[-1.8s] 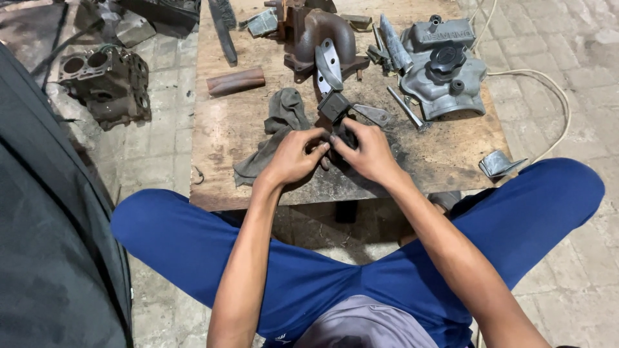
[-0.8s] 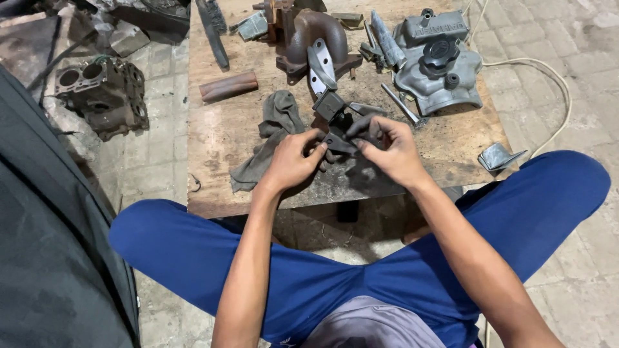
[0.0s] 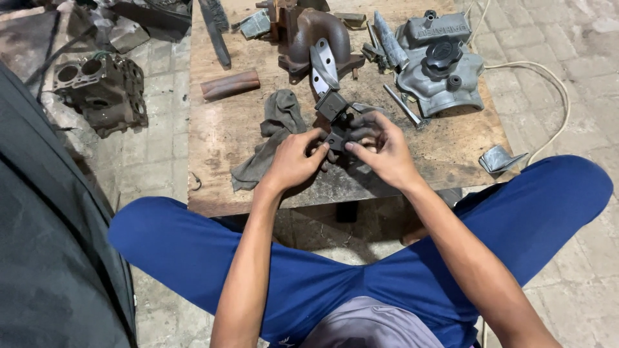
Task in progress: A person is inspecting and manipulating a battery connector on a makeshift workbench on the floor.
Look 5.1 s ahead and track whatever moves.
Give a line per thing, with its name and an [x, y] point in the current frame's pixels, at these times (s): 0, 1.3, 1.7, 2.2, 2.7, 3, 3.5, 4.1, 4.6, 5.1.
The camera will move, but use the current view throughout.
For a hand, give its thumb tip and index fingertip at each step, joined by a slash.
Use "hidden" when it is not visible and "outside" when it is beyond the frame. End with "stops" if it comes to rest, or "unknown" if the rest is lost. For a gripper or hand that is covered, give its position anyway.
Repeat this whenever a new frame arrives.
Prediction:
dark piece of sandpaper: [361, 130] [345, 138] [345, 137] [347, 130] [346, 134] [347, 130] [348, 130] [351, 137] [345, 139] [346, 134]
right hand: [348, 144]/[352, 122] [331, 139]/[341, 137] [330, 140]/[342, 138] [334, 133]/[343, 135] [331, 139]/[342, 137] [330, 136]/[342, 135] [333, 130]/[340, 134] [338, 144]/[337, 135] [333, 142]/[336, 133] [329, 142]/[336, 137]

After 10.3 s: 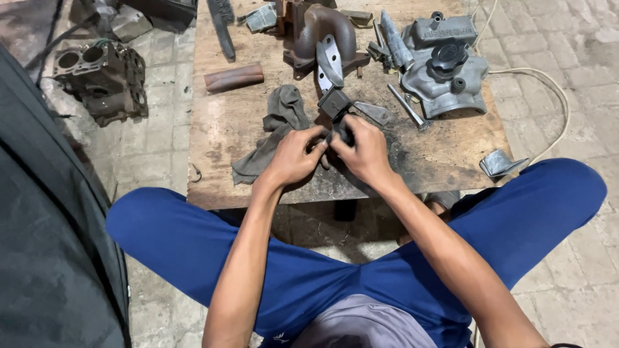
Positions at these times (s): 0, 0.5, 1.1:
dark piece of sandpaper: [343, 133] [351, 127] [390, 121]
left hand: [325, 148]/[328, 145] [323, 146]/[327, 143] [335, 141]/[332, 145]
right hand: [331, 137]/[344, 136] [335, 127]/[347, 133] [377, 131]/[384, 119]

